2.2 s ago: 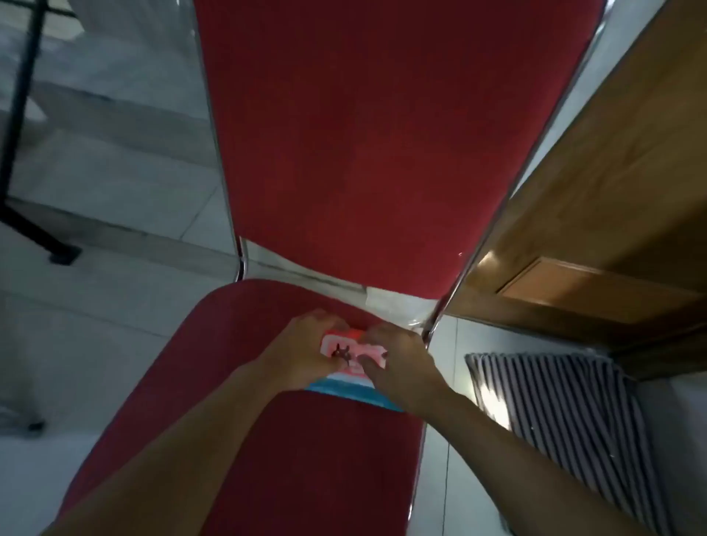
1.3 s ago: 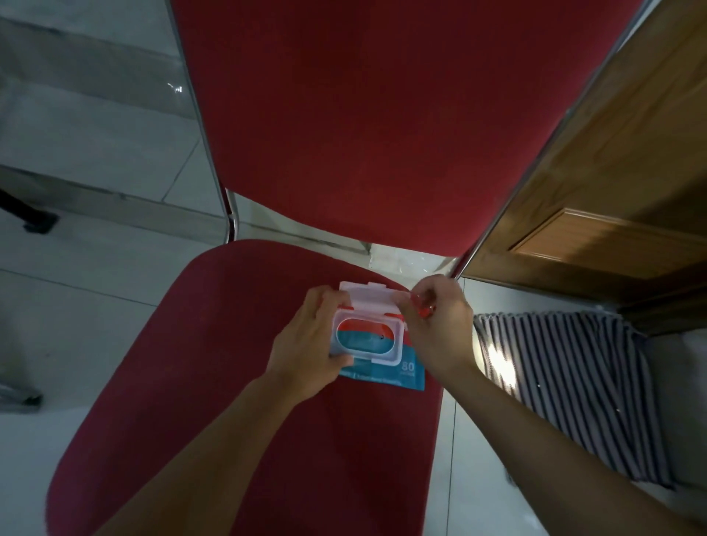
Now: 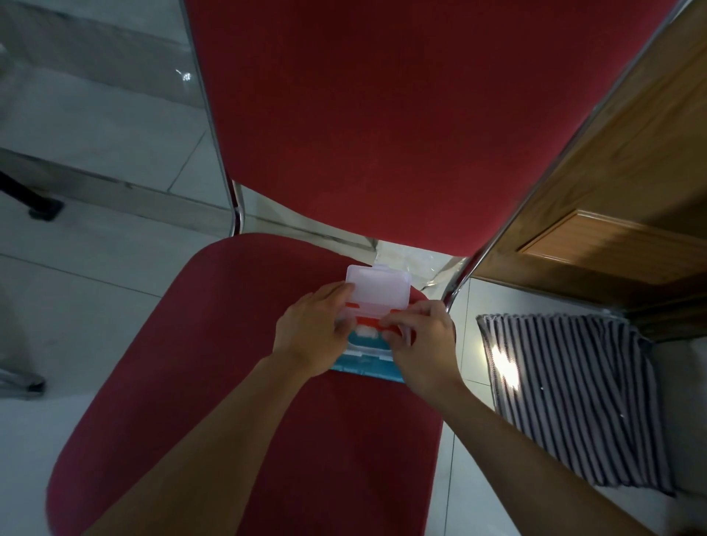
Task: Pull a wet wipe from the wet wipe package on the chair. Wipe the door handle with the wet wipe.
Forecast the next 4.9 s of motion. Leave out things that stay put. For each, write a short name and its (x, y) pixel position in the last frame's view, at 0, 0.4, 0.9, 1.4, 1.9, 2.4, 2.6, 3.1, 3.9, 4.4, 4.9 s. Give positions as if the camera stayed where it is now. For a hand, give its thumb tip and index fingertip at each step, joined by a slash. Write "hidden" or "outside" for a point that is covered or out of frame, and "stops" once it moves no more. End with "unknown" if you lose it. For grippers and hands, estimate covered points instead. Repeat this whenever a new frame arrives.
red and blue wet wipe package with flip lid: (372, 335) (365, 333) (382, 338) (383, 344) (383, 347) (382, 348) (384, 347) (384, 351) (466, 372) (466, 372) hidden
white wet wipe: (368, 332) (362, 329) (392, 327) (387, 345) (425, 357) (427, 366) (439, 385) (503, 388) (645, 393) hidden hidden
left hand: (355, 314)/(352, 276) (347, 315)/(353, 276) (350, 316)/(353, 276) (351, 318)/(352, 278) (340, 333)/(341, 272) (365, 324)/(329, 265) (374, 334)/(332, 266) (372, 348)/(345, 291) (632, 414)/(628, 354) unknown
right hand: (387, 328)/(379, 318) (367, 325)/(361, 320) (413, 303)/(409, 301) (389, 340)/(383, 349) (425, 325)/(405, 322) (409, 343)/(399, 298) (418, 354)/(399, 325) (410, 377)/(391, 338) (641, 386)/(633, 312) unknown

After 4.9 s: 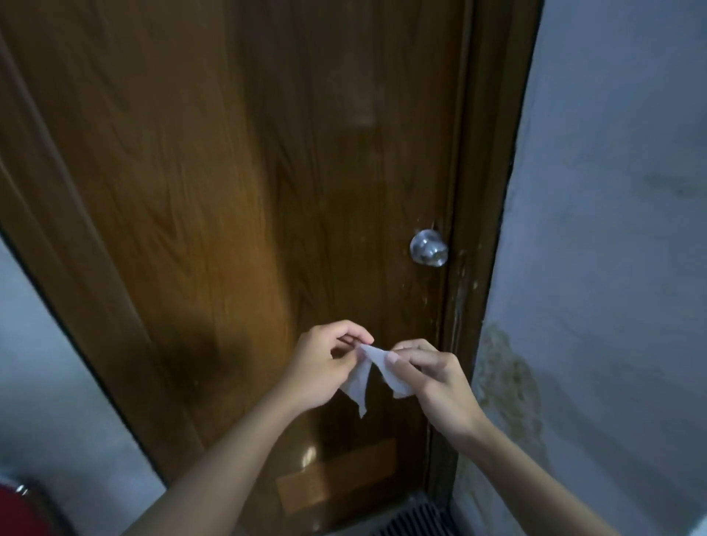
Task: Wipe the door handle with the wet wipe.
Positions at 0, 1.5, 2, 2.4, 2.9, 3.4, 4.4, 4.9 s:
white wet wipe: (373, 371) (447, 252) (447, 249) (442, 247) (433, 246) (443, 240) (450, 247) (447, 261)
left hand: (360, 349)/(375, 344) (442, 259)/(422, 218) (436, 257)/(425, 222) stops
right hand: (384, 358)/(378, 377) (452, 256)/(443, 243) (448, 250)/(441, 245) (445, 255)/(440, 247) (440, 253)/(433, 243) (454, 236)/(452, 213) (457, 253)/(449, 242) (449, 265)/(447, 241)

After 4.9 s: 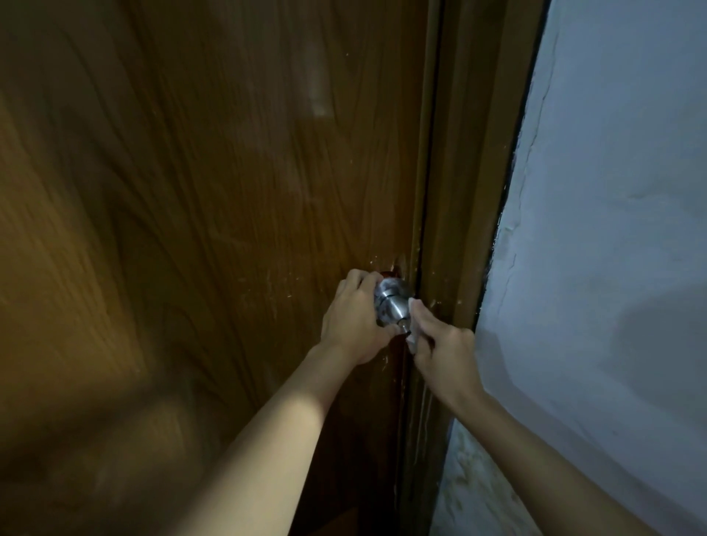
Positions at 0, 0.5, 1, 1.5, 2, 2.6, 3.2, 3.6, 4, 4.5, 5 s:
white wet wipe: (413, 327) (401, 344) (405, 303) (406, 304) (397, 298) (413, 352) (401, 314) (392, 316) (396, 334) (409, 351) (374, 312)
left hand: (402, 323)/(384, 270) (403, 321)/(382, 269) (398, 323)/(382, 271) (401, 321)/(383, 270) (401, 325)/(384, 274) (398, 327)/(391, 298) (380, 302)/(385, 286) (357, 295)/(369, 279) (396, 316)/(399, 283) (407, 337)/(406, 321) (372, 288)/(367, 282)
right hand: (416, 333)/(413, 297) (399, 332)/(388, 322) (411, 334)/(401, 300) (411, 332)/(402, 304) (408, 318)/(399, 286) (412, 338)/(414, 331) (416, 307)/(406, 286) (414, 296)/(408, 281) (412, 301)/(402, 283) (409, 315)/(406, 290) (388, 322)/(392, 287)

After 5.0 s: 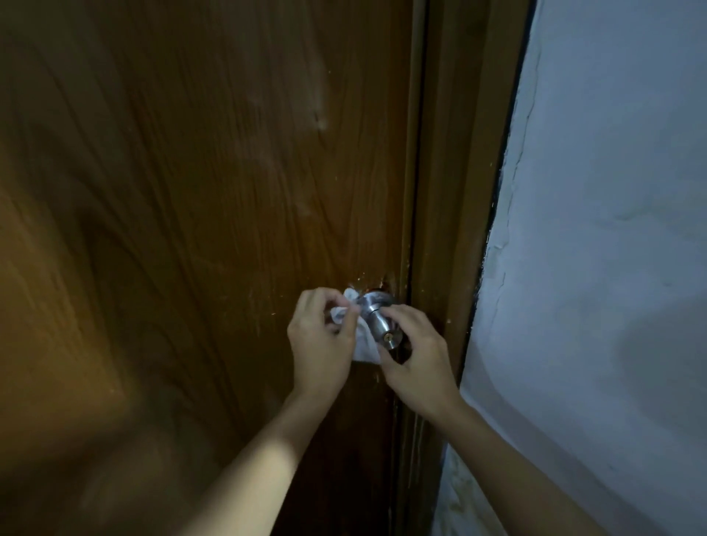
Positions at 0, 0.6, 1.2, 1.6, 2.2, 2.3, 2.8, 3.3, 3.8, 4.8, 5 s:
white wet wipe: (358, 332) (361, 315) (355, 341) (360, 313) (359, 355) (351, 359) (354, 359) (364, 360) (367, 334) (374, 276) (380, 277)
left hand: (357, 307)/(351, 300) (337, 374)/(361, 324) (336, 379)/(360, 330) (347, 368)/(365, 317) (352, 382)/(372, 339) (341, 378)/(367, 335) (345, 382)/(367, 336) (352, 387)/(372, 342) (360, 379)/(378, 328) (381, 327)/(358, 286) (384, 330)/(356, 283)
right hand: (375, 341)/(378, 304) (363, 344)/(378, 314) (366, 343)/(379, 313) (364, 343)/(379, 313) (365, 344)/(378, 311) (366, 345)/(379, 312) (388, 349)/(387, 305) (433, 369)/(414, 345) (382, 345)/(367, 333) (379, 297)/(358, 292) (388, 299)/(373, 284)

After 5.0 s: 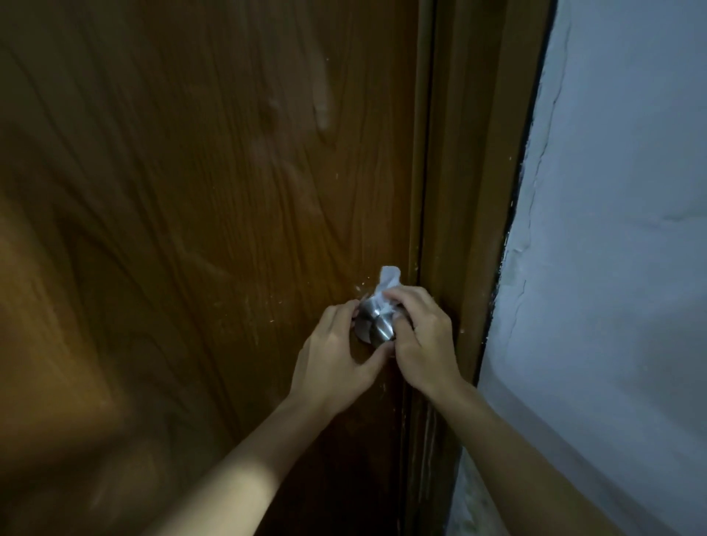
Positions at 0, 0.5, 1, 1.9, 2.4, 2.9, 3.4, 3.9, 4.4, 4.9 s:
white wet wipe: (387, 284) (398, 288) (368, 304) (370, 307) (404, 305) (356, 345) (361, 344) (374, 306) (380, 304) (386, 303)
left hand: (390, 341)/(361, 290) (392, 344)/(362, 294) (388, 342)/(369, 311) (388, 343)/(368, 308) (388, 346)/(365, 302) (385, 358)/(359, 306) (361, 333)/(366, 329) (360, 347)/(392, 307) (370, 353)/(361, 331) (394, 349)/(351, 307)
right hand: (395, 308)/(379, 291) (392, 315)/(379, 303) (379, 324)/(358, 311) (376, 329)/(362, 306) (378, 332)/(392, 301) (399, 324)/(379, 318) (397, 326)/(380, 326) (393, 327)/(381, 317) (394, 326)/(383, 328) (390, 319)/(384, 293)

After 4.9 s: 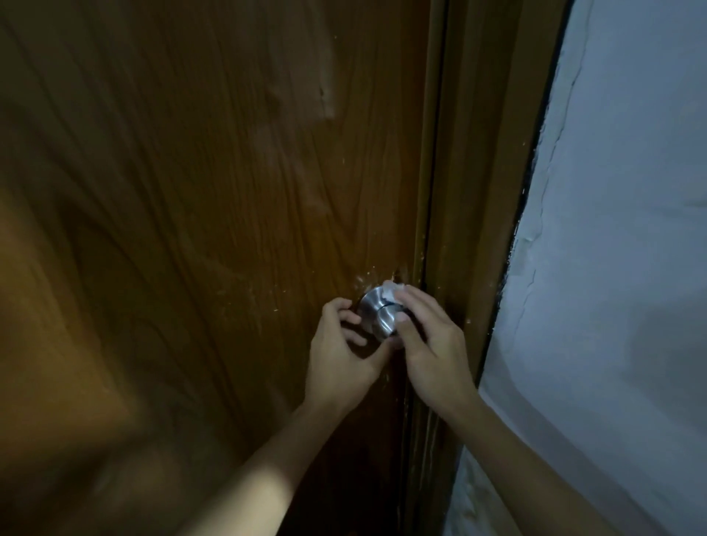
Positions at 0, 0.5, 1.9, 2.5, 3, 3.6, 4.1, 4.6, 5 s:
white wet wipe: (392, 293) (396, 288) (361, 331) (394, 345) (381, 310) (361, 331) (377, 310) (376, 306) (379, 332)
left hand: (400, 339)/(356, 297) (396, 335)/(369, 296) (342, 325)/(344, 322) (369, 345)/(376, 336) (352, 316)/(358, 314) (346, 316)/(350, 315) (342, 280)/(345, 278) (340, 297)/(342, 299) (355, 309)/(358, 313)
right hand: (396, 309)/(390, 282) (393, 304)/(395, 279) (396, 341)/(390, 328) (421, 367)/(413, 353) (427, 330)/(415, 310) (423, 332)/(417, 322) (425, 326)/(418, 311) (428, 318)/(422, 304) (407, 371)/(402, 363)

